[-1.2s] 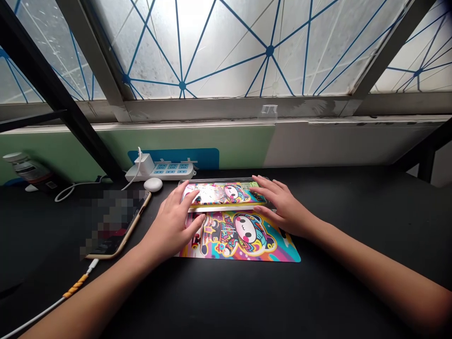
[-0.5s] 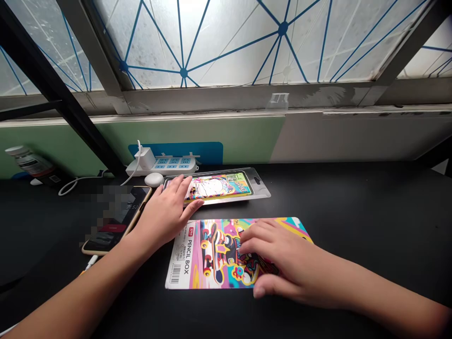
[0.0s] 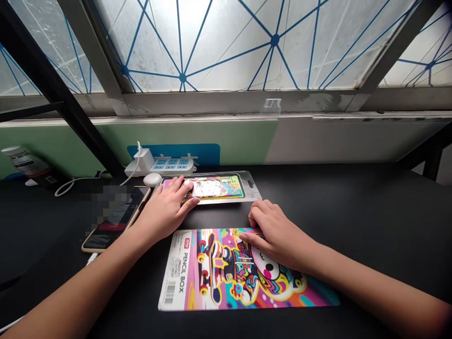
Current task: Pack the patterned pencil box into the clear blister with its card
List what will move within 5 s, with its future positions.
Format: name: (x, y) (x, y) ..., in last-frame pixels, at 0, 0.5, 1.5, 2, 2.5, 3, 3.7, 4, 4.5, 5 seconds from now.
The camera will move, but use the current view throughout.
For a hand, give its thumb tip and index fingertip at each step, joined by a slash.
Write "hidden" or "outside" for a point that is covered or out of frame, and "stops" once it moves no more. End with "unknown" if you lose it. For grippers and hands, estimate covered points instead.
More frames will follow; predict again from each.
colorful printed backing card: (244, 267) (288, 213) (301, 221) (309, 218) (284, 231) (307, 219) (252, 217) (245, 218) stops
clear blister with patterned pencil box: (206, 188) (212, 206) (208, 210) (210, 212) (213, 223) (237, 216) hidden hidden hidden hidden
left hand: (196, 197)/(195, 186) (200, 202)/(195, 200) (204, 213)/(203, 199) (204, 213)/(202, 198) (218, 228)/(220, 210) (196, 196)/(202, 188) (178, 194)/(194, 181) (198, 201)/(195, 206) (197, 206)/(191, 196) (197, 205)/(191, 190)
right hand: (241, 231)/(255, 231) (280, 191)/(286, 197) (274, 197)/(294, 206) (282, 190)/(302, 198) (261, 196)/(273, 207) (281, 204)/(281, 198) (205, 204)/(207, 193) (254, 199)/(256, 194) (265, 201)/(265, 201) (265, 201)/(265, 202)

